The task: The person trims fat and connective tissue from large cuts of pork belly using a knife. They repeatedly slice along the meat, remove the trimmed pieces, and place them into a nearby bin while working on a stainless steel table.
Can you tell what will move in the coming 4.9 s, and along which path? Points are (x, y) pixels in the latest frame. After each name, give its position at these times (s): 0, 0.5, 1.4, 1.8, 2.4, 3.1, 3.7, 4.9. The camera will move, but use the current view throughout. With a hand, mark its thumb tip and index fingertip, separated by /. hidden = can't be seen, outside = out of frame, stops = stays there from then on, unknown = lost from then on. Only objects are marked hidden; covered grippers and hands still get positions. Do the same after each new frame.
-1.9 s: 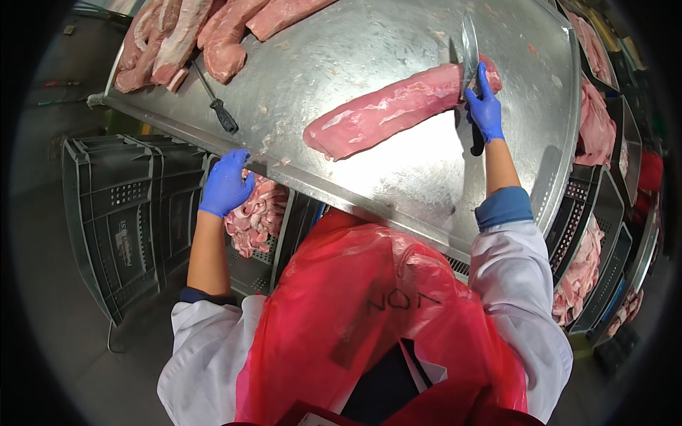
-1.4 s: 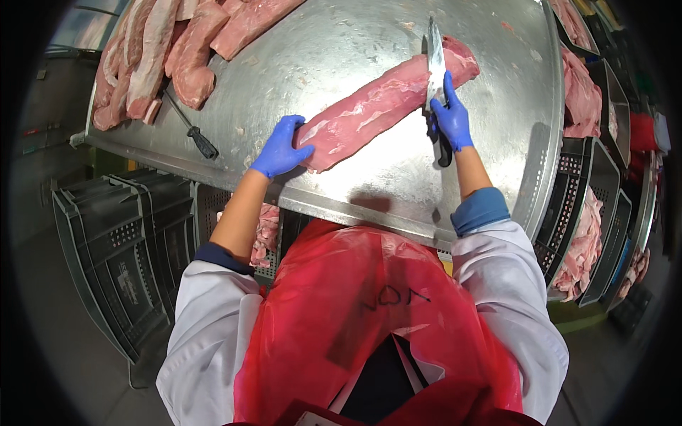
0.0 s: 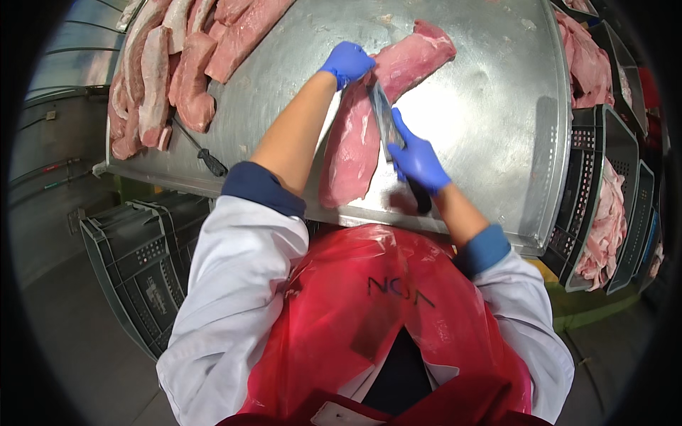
large knife with black handle: (391, 136) (373, 115) (382, 198) (384, 166) (415, 63) (434, 153) (463, 219) (424, 53)
lean pink pork loin: (371, 101) (365, 104) (355, 120) (355, 120) (383, 115) (439, 98) (442, 102) (486, 43)
thin strip of meat trimming: hidden (359, 69) (305, 106) (247, 196) hidden hidden hidden hidden
left hand: (376, 66)/(367, 71) (360, 53)/(359, 60) (287, 68)/(287, 69) (204, 245)/(204, 235) (380, 123)/(375, 121) (357, 140)/(354, 136) (423, 137)/(420, 140) (326, 191)/(301, 167)
right hand: (391, 141)/(393, 105) (383, 128)/(376, 95) (395, 204)/(376, 172) (403, 184)/(391, 147) (422, 83)/(422, 52) (441, 176)/(443, 137) (458, 218)/(482, 177) (441, 80)/(428, 46)

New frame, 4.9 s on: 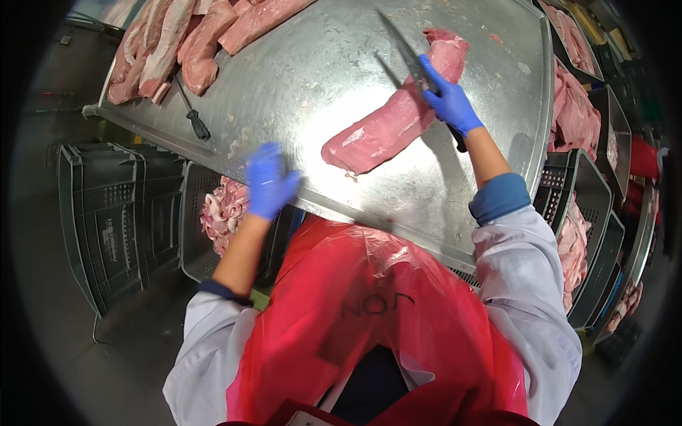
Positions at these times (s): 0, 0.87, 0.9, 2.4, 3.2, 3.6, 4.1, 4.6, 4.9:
large knife with black handle: (417, 69) (482, 211) (485, 208) (436, 159) (418, 149) (525, 58) (526, 158) (497, 175) (496, 173)
lean pink pork loin: (400, 117) (400, 117) (400, 117) (407, 92) (358, 86) (435, 47) (474, 35) stops
pork loin chunk with a white fat spot: hidden (452, 116) (460, 110) (509, 85) stops
small pork loin end chunk: hidden hidden hidden hidden (411, 86) (467, 65) (504, 49) stops
pork loin with white fat cap: (264, 20) (264, 20) (264, 20) (264, 20) (264, 20) (264, 20) (272, 15) (295, 68) (338, 148)
left hand: (297, 175)/(280, 147) (455, 116)/(443, 97) (470, 112)/(453, 91) (373, 114)/(361, 90) (364, 107)/(338, 77) (464, 88)/(444, 47) (310, 1)/outside (308, 77)/(300, 55) (340, 134)/(356, 113)
right hand: (426, 96)/(422, 64) (469, 238)/(489, 218) (472, 237)/(492, 218) (442, 192)/(449, 159) (440, 172)/(437, 143) (519, 76)/(534, 60) (512, 176)/(529, 165) (482, 185)/(496, 177) (485, 181)/(496, 174)

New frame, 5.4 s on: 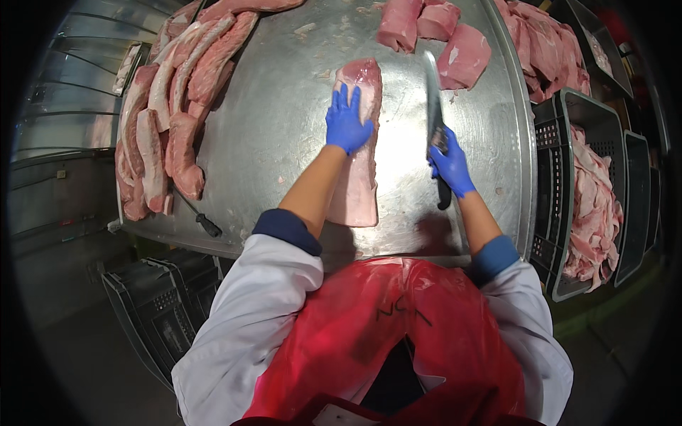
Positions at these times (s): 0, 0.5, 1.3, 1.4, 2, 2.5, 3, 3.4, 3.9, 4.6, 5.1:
large knife with black handle: (436, 122) (382, 78) (380, 125) (379, 147) (394, 272) (478, 245) (415, 157) (322, 212) (315, 247) (401, 171) (305, 209)
pork loin with white fat cap: (355, 144) (351, 139) (350, 143) (348, 149) (349, 152) (345, 164) (312, 180) (312, 180) (312, 180) (312, 180) (302, 182)
long narrow strip of pork: hidden hidden hidden hidden hidden (373, 136) (284, 160) (272, 192) (226, 220) hidden hidden
left hand: (368, 121)/(349, 88) (360, 109)/(344, 82) (362, 165)/(355, 128) (360, 163)/(353, 127) (368, 147)/(329, 117) (318, 154)/(322, 143) (295, 192)/(295, 187) (276, 202)/(277, 194) (222, 242)/(220, 222) (291, 242)/(284, 239) (303, 239)/(298, 238)
right hand: (433, 148)/(442, 124) (380, 90)/(390, 63) (376, 128)/(384, 95) (375, 147)/(383, 112) (412, 295)/(410, 261) (477, 272)/(489, 235) (423, 181)/(420, 139) (324, 215)/(309, 184) (319, 251)/(299, 228) (410, 194)/(404, 151) (328, 224)/(311, 190)

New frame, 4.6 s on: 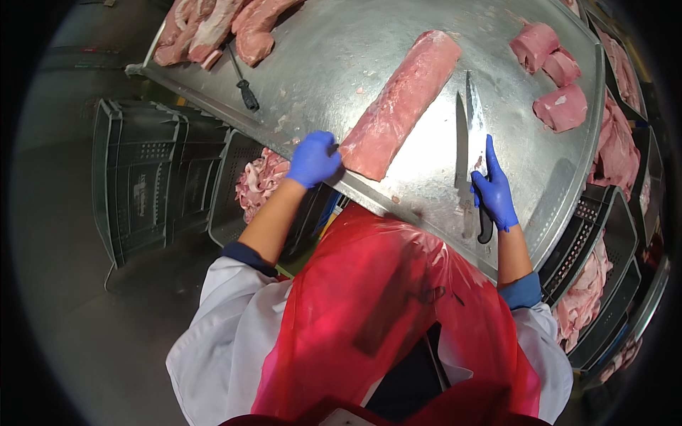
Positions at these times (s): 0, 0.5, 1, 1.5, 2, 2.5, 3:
large knife with black handle: (478, 152) (373, 129) (501, 166) (529, 198) (511, 106) (505, 137) (476, 125)
pork loin with white fat cap: (401, 104) (401, 102) (402, 97) (444, 150) (424, 125) (440, 106) (429, 111)
left hand: (332, 154)/(325, 147) (346, 157)/(340, 154) (385, 109)/(388, 100) (386, 118)/(382, 85) (378, 184)/(376, 153) (411, 120)/(416, 94) (398, 125)/(408, 102)
right hand: (475, 175)/(490, 138) (388, 155)/(390, 116) (490, 181)/(513, 158) (508, 215)/(537, 200) (503, 112)/(524, 96) (497, 148)/(522, 127) (470, 150)/(487, 122)

